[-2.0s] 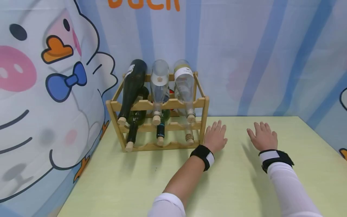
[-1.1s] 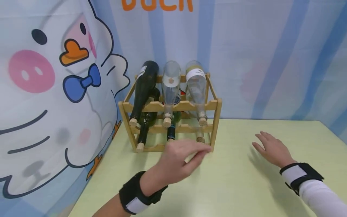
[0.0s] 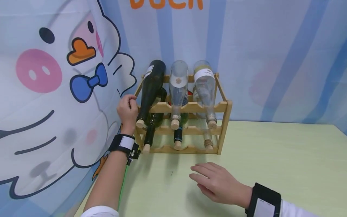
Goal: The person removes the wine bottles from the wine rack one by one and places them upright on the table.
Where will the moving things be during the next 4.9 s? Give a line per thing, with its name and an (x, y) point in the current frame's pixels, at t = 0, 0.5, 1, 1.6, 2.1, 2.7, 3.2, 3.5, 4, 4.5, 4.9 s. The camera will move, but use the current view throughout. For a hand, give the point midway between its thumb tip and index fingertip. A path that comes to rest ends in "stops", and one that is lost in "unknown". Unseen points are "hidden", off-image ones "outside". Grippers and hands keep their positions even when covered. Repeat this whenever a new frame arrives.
clear glass bottle with cork: (205, 128) (205, 128) (205, 128) (200, 118) (203, 128) (210, 144) (246, 132) (257, 129) (255, 132) (249, 129) (249, 129)
right hand: (192, 176) (198, 150) (195, 134) (197, 131) (200, 151) (223, 179) unknown

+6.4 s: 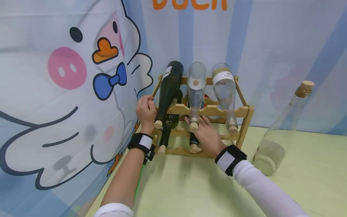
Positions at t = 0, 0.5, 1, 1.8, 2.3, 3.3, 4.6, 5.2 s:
green bottle with cream label: (194, 135) (194, 135) (198, 122) (206, 154) (262, 163) (266, 147) (261, 144) (261, 144)
right hand: (190, 129) (188, 135) (183, 138) (210, 179) (272, 134) (263, 114) (200, 154) (170, 140)

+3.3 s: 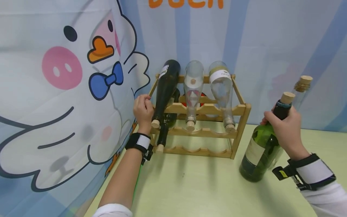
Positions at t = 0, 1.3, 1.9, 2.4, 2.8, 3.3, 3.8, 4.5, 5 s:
dark bottle with brown label: (168, 121) (168, 121) (168, 121) (168, 121) (170, 119) (165, 127) (169, 151) (256, 167) (251, 159)
right hand: (260, 112) (198, 153) (168, 139) (162, 134) (161, 134) (155, 152) (168, 178) (266, 133) (252, 121)

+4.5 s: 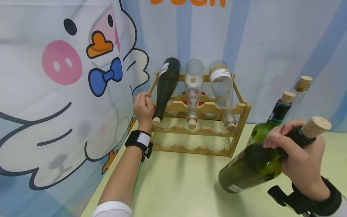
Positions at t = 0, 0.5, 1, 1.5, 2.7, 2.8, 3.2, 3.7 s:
dark bottle with brown label: (257, 166) (251, 158) (244, 155) stops
right hand: (268, 133) (252, 120) (241, 119) (250, 120) (191, 118) (190, 116) (189, 109) (184, 111)

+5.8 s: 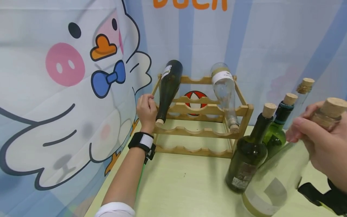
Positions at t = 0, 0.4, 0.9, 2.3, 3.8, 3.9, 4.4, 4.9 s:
clear bottle with gold-banded label: (283, 171) (283, 163) (282, 165) (285, 160) stops
dark tapered bottle with white label: (170, 87) (170, 87) (170, 87) (170, 87) (170, 86) (170, 87) (165, 99) (172, 127)

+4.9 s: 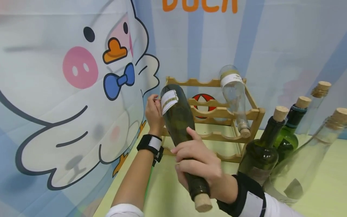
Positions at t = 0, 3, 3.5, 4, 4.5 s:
dark tapered bottle with white label: (182, 130) hidden hidden (340, 169) (340, 169)

